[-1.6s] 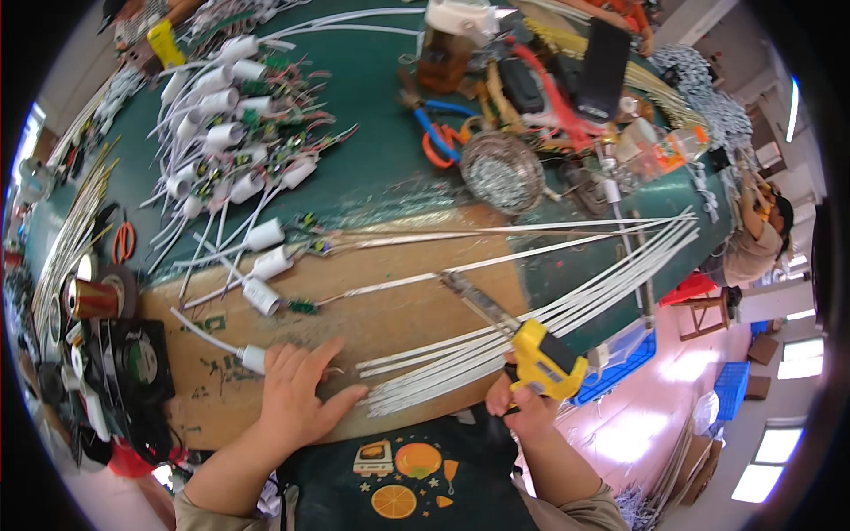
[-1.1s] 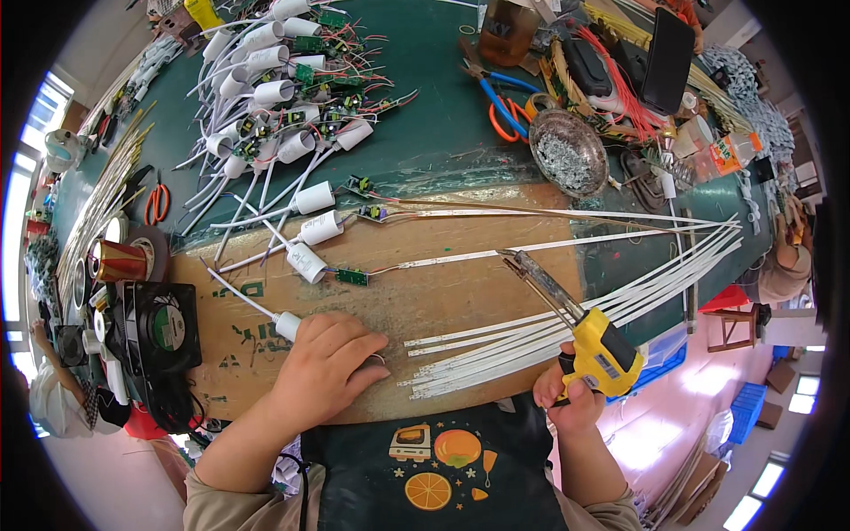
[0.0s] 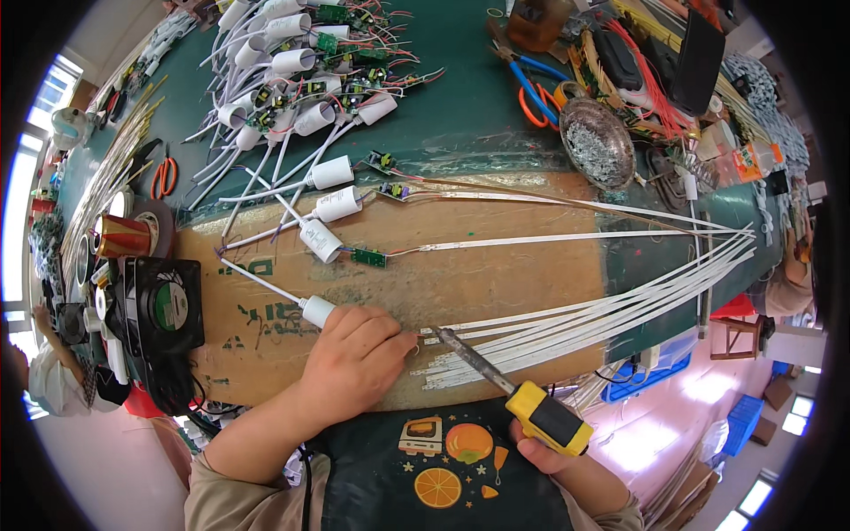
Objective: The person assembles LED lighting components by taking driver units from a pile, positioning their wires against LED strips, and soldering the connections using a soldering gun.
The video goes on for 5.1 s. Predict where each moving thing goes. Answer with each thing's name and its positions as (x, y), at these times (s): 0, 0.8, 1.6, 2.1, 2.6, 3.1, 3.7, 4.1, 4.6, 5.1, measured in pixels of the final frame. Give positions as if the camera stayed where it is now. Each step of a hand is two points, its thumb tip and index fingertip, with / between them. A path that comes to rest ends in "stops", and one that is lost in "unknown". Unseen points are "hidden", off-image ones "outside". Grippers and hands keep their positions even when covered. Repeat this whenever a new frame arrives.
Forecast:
yellow soldering gun: (541, 413) (545, 410) (544, 406) (551, 407) (556, 408) (555, 407) (548, 410) (541, 406) (576, 393) (673, 237)
right hand: (511, 444)/(519, 435) (514, 443)/(517, 419) (514, 441)/(518, 421) (518, 439)/(522, 435) (525, 439)/(526, 438) (525, 439)/(524, 436) (519, 441)/(522, 424) (513, 441)/(515, 418) (544, 428)/(541, 400) (651, 272)/(657, 249)

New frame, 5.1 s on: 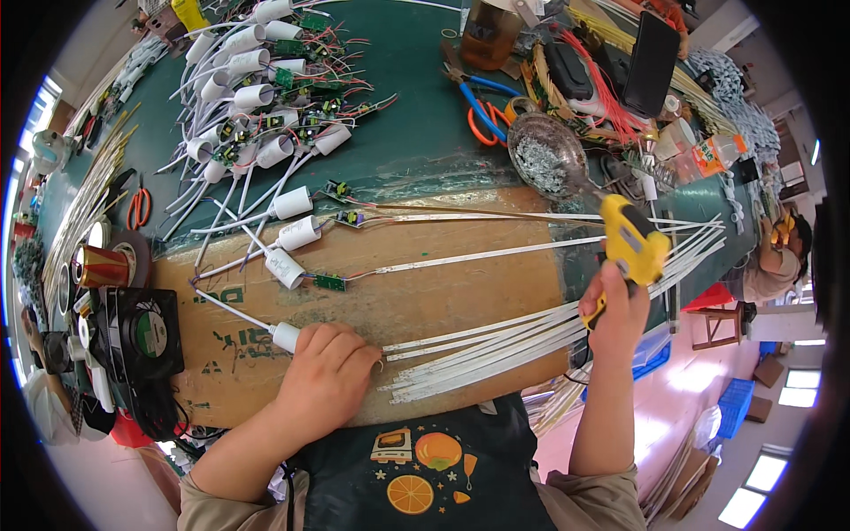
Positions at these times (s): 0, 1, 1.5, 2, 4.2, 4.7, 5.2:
yellow soldering gun: (631, 239) (516, 427) (516, 430) (517, 429) (522, 417) stops
right hand: (609, 275)/(616, 252) (488, 462)/(497, 445) (486, 461)/(492, 438) (486, 460)/(491, 434) (490, 456)/(493, 427) (496, 456)/(499, 435) (493, 457)/(497, 440)

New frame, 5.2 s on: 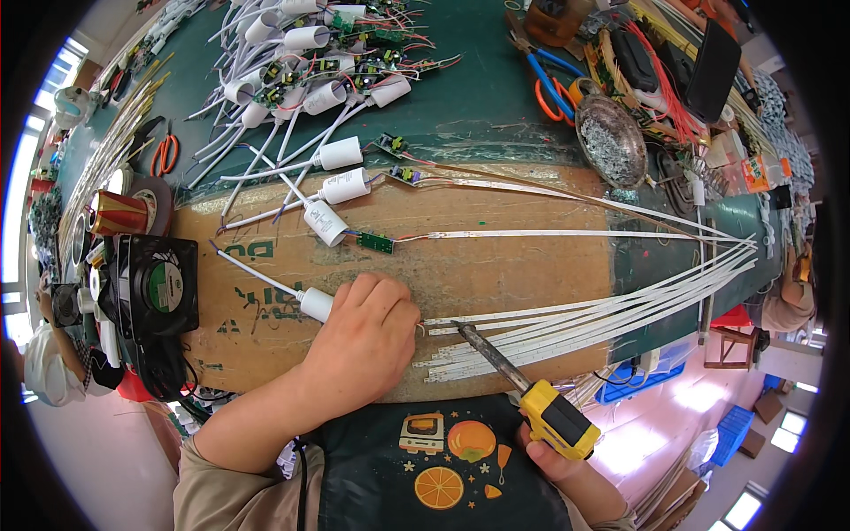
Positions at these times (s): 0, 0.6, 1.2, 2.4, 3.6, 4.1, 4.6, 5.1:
yellow soldering gun: (552, 416) (552, 413) (550, 414) (546, 415) (548, 410) (598, 376) (621, 343) (624, 342)
right hand: (517, 448)/(522, 431) (516, 446)/(522, 426) (515, 445)/(522, 424) (513, 447)/(519, 429) (513, 446)/(518, 425) (549, 414)/(554, 375) (601, 384)/(578, 337) (604, 382)/(579, 333)

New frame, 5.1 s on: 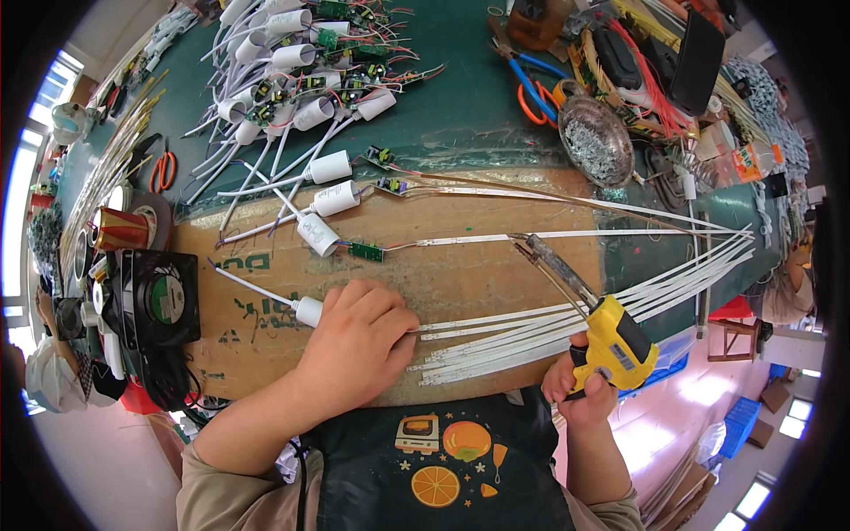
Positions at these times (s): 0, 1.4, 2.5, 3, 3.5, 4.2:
white LED driver unit with cable: (311, 312) (334, 239) stops
long white LED strip: (590, 300) (567, 221) stops
long white LED strip: hidden (579, 297) (579, 297) (589, 296) (582, 271) (583, 281)
left hand: (402, 340)/(408, 328) (284, 126)/(275, 104) (411, 347)/(424, 336) (415, 362)/(435, 345) (408, 324)/(425, 310) (399, 328)/(416, 312)

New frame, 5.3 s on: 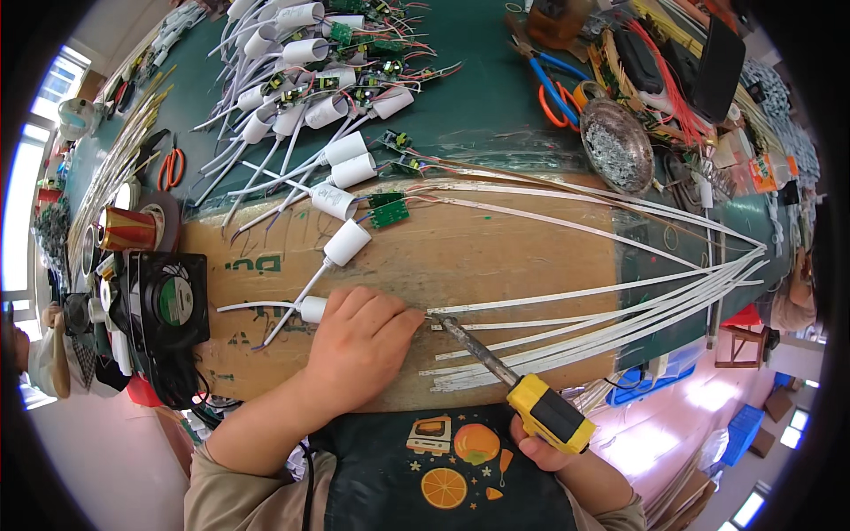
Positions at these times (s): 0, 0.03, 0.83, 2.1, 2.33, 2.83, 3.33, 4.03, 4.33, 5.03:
right hand: (511, 444)/(521, 435) (508, 445)/(518, 436) (512, 437)/(518, 434) (519, 445)/(521, 397) (518, 444)/(522, 399) (520, 442)/(521, 398) (519, 440)/(520, 397) (515, 437)/(522, 421) (516, 439)/(520, 397) (516, 441)/(520, 399)

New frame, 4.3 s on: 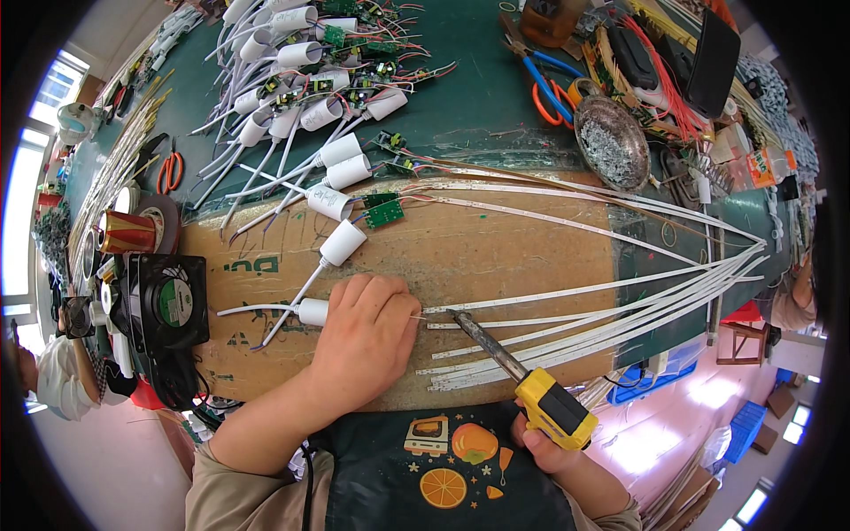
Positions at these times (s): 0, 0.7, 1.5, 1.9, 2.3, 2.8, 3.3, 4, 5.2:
right hand: (515, 438)/(518, 396) (515, 440)/(519, 398) (500, 437)/(507, 415) (514, 441)/(513, 395) (513, 445)/(517, 401) (509, 452)/(517, 426) (509, 444)/(517, 432) (506, 438)/(512, 428) (518, 445)/(520, 395)

